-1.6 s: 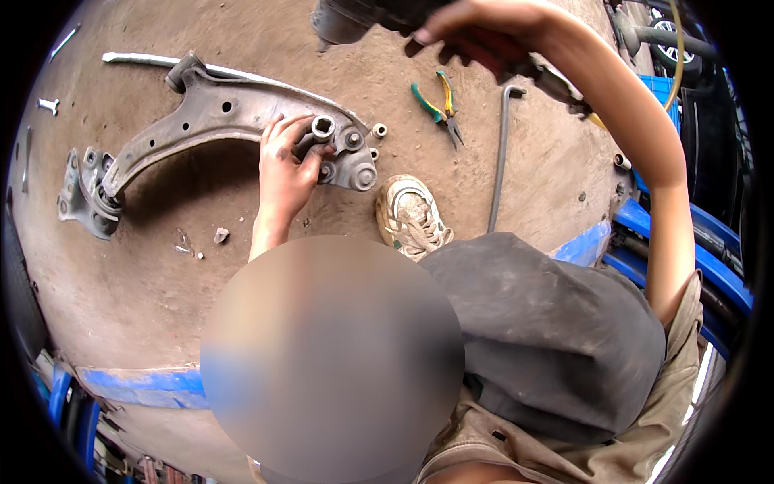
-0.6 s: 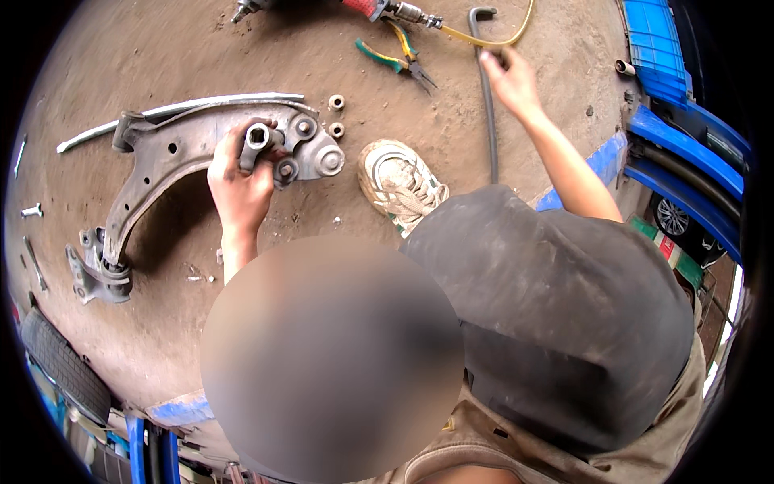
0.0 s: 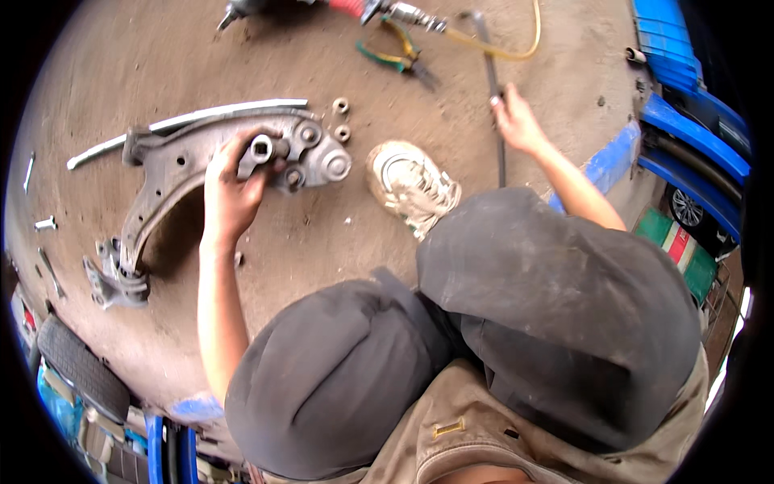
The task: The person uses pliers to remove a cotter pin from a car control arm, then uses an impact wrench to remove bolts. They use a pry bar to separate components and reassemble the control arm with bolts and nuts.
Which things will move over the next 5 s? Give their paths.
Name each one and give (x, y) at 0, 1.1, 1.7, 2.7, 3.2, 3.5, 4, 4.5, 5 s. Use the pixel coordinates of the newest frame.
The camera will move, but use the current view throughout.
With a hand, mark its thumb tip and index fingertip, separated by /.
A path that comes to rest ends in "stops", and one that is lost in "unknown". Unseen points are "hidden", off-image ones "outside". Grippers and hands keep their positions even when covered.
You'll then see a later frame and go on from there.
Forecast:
L-shaped steel wrench handle: (496, 103) (451, 400) (296, 335) (262, 363) (271, 324) (282, 317) (281, 307) (297, 285) (382, 142)
left hand: (273, 166)/(267, 135) (248, 90)/(279, 45) (281, 97)/(310, 70) (257, 122)/(260, 119) (247, 140)/(255, 130) (265, 132)/(268, 124) (249, 128)/(263, 114) (252, 133)/(270, 105) (217, 139)/(223, 124)
right hand: (486, 101)/(494, 100) (505, 112)/(521, 124) (438, 122)/(474, 118) (409, 183)/(434, 150) (415, 117)/(432, 91) (424, 131)/(434, 102) (427, 129)/(429, 91) (423, 131)/(419, 90) (499, 122)/(509, 110)

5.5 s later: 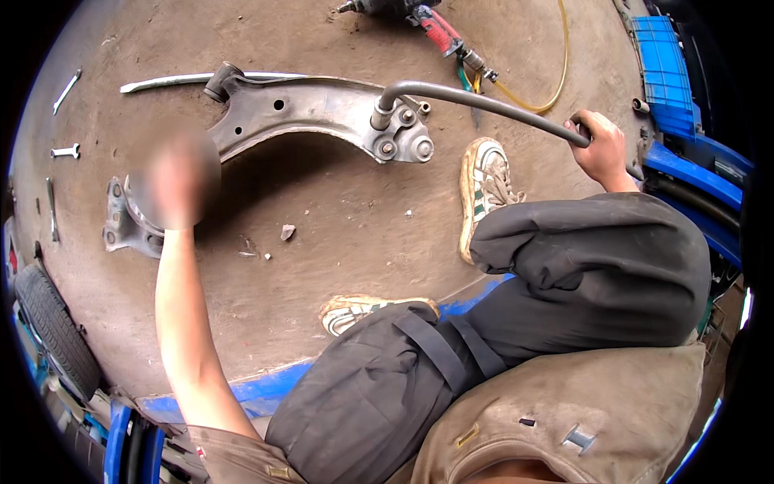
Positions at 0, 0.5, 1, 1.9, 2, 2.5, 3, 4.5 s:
metal car control arm: (266, 111) (265, 112) (268, 110) (287, 199) (286, 202) (286, 193) (283, 189) hidden
L-shaped steel wrench handle: (508, 111) (503, 90) (512, 89) (502, 127) (498, 123) (480, 89) (456, 60) (445, 32)
steel deep socket: (381, 117) (381, 117) (382, 109) (385, 182) (385, 182) (385, 157) (386, 133) (367, 60)
left hand: (192, 165)/(187, 142) (200, 168)/(184, 143) (195, 169)/(191, 139) (231, 276)/(221, 241) (233, 276)/(222, 240) (232, 273)/(221, 235) (220, 268)/(214, 233) unknown
right hand: (568, 123)/(579, 125) (570, 113)/(573, 106) (574, 124)/(573, 109) (578, 140)/(569, 126) (573, 131)/(562, 113) (553, 98)/(540, 74) (522, 72)/(516, 46) (493, 50)/(498, 33)

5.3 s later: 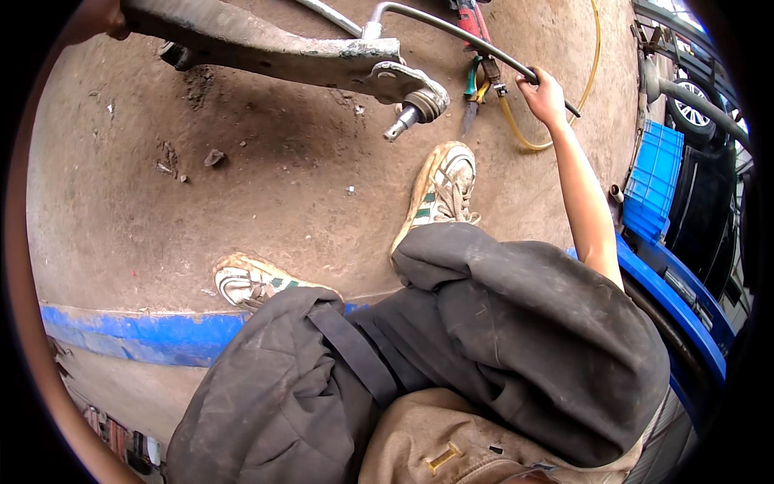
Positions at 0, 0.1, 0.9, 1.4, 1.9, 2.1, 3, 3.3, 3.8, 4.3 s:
metal car control arm: (242, 46) (239, 51) (222, 90) (229, 119) (227, 128) (226, 126) (235, 100) (244, 97) (243, 77) (234, 119)
L-shaped steel wrench handle: (472, 39) (474, 42) (480, 46) (496, 100) (499, 122) (495, 125) outside (505, 37) (519, 19) (446, 1)
steel deep socket: (371, 33) (370, 38) (365, 76) (354, 114) (345, 125) (344, 127) (341, 53) (346, 69) (361, 57) (375, 66)
right hand: (518, 77)/(524, 72) (519, 78)/(525, 73) (529, 71)/(532, 71) (583, 118)/(588, 125) (593, 214)/(605, 206) (616, 198)/(599, 178) (629, 12)/(623, 31) (651, 72)/(638, 88) (653, 50)/(644, 71) (683, 67)/(670, 88)

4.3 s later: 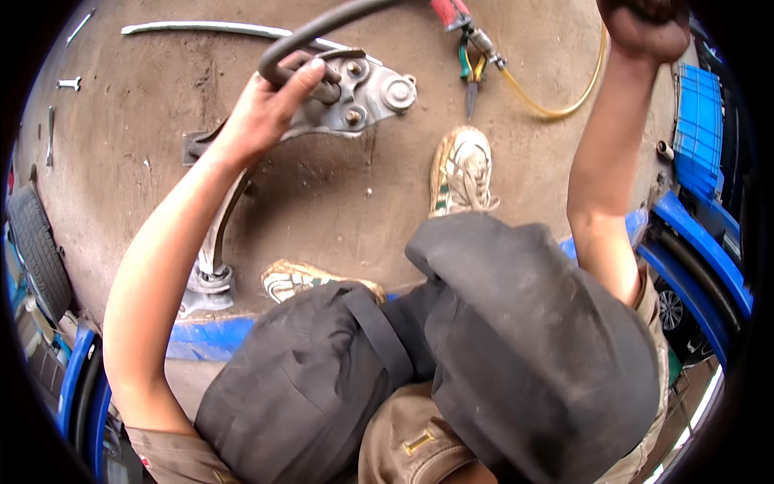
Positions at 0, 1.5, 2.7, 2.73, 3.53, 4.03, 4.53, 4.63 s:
metal car control arm: (236, 163) (263, 167) (304, 161) (298, 161) (289, 158) (280, 166) (279, 170) (275, 173)
L-shaped steel wrench handle: (369, 5) (500, 54) (499, 122) (505, 122) (517, 106) (508, 102) (522, 136) (527, 121)
steel deep socket: (327, 92) (355, 114) (367, 145) (366, 148) (376, 142) (380, 139) (382, 160) (379, 160)
left hand: (325, 69)/(332, 76) (314, 146)/(313, 119) (303, 182)/(329, 139) (302, 185)/(326, 144) (248, 206)/(269, 158) (237, 247)/(224, 205) (223, 247)/(216, 198) (217, 256)/(211, 204)

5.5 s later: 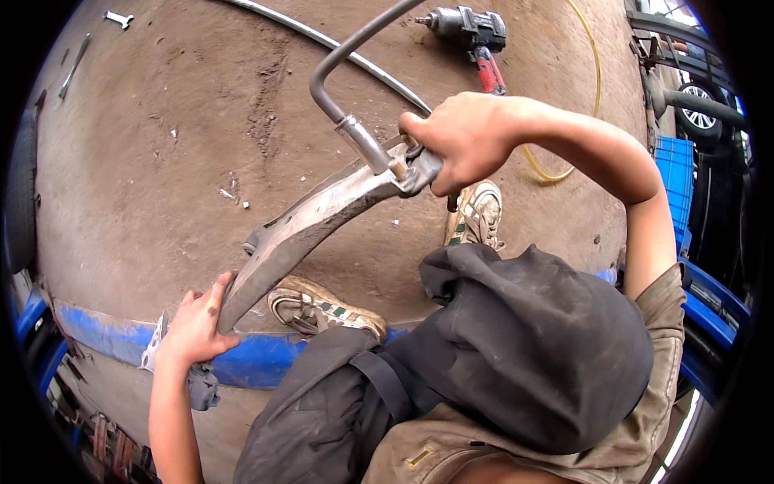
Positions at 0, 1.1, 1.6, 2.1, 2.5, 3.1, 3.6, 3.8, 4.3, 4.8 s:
metal car control arm: (308, 224) (279, 171) stops
L-shaped steel wrench handle: (375, 27) hidden hidden hidden outside hidden hidden hidden hidden hidden
green and yellow pliers: (492, 135) (492, 135) (492, 135) (492, 135) (480, 143) (385, 171) (365, 175) (366, 168) (370, 168) (382, 164)
left hand: (231, 341)/(228, 275) (198, 225)/(185, 195) unknown
right hand: (444, 181)/(436, 134) (349, 82)/(372, 110) (444, 19)/(433, 22) (497, 130)/(485, 119) (483, 155)/(478, 135) (379, 180)/(369, 160) (373, 163)/(363, 163) (373, 169)/(364, 168) (379, 165)/(376, 174) (390, 168)/(383, 175)

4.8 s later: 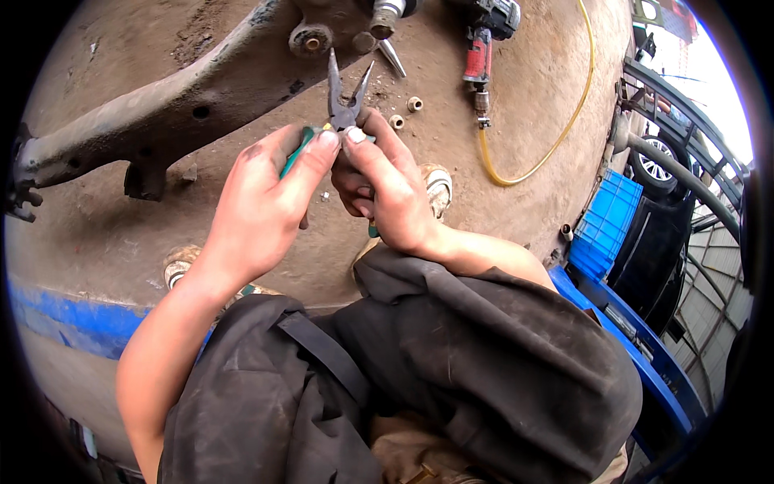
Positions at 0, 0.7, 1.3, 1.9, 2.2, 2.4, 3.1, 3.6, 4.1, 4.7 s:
green and yellow pliers: (340, 126) (331, 133) (324, 135) (325, 122) (332, 123) (341, 123) (342, 136) (335, 132) (333, 131) (326, 135)
left hand: (327, 135)/(320, 170) (311, 138)/(318, 168) (314, 139)/(313, 173) (286, 135)/(306, 156) (287, 127)/(317, 135) (282, 124)/(325, 137) (267, 135)/(327, 146) (265, 124)/(318, 150) (261, 132)/(315, 150) (255, 136)/(313, 147)
right hand: (347, 133)/(332, 140) (328, 134)/(317, 143) (337, 131)/(331, 147) (306, 136)/(288, 135) (305, 149)/(297, 126) (311, 154)/(306, 128) (311, 172)/(305, 122) (304, 169)/(303, 135) (304, 167)/(302, 137) (299, 170)/(295, 126)

